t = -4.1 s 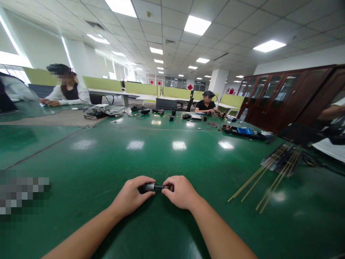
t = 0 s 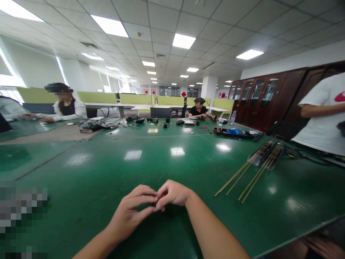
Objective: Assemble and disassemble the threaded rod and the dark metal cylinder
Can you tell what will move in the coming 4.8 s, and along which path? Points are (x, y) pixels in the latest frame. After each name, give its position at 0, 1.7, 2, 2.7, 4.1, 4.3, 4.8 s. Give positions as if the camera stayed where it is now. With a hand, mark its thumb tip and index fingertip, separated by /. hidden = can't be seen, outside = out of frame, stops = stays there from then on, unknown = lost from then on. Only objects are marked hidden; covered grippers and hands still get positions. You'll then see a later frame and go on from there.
dark threaded rod: hidden hidden hidden (152, 184) (158, 187) stops
right hand: (157, 209)/(153, 203) (154, 210)/(149, 199) (153, 209)/(148, 197) (157, 192)/(156, 175) (155, 191)/(154, 188) stops

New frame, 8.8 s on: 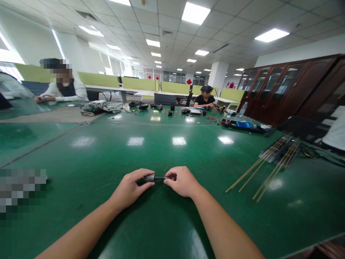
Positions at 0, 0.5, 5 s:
right hand: (166, 181)/(165, 178) (166, 181)/(166, 179) (164, 201)/(159, 191)

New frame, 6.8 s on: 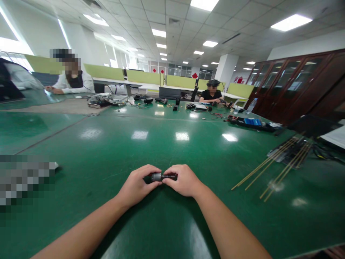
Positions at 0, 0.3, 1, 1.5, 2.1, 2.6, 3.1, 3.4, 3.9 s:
right hand: (165, 181)/(164, 177) (165, 180)/(164, 176) (166, 179)/(165, 176) (167, 179)/(166, 176) (168, 178)/(167, 176) (169, 177)/(168, 175) (169, 177)/(169, 175) (170, 177)/(170, 174) (172, 176)/(171, 173)

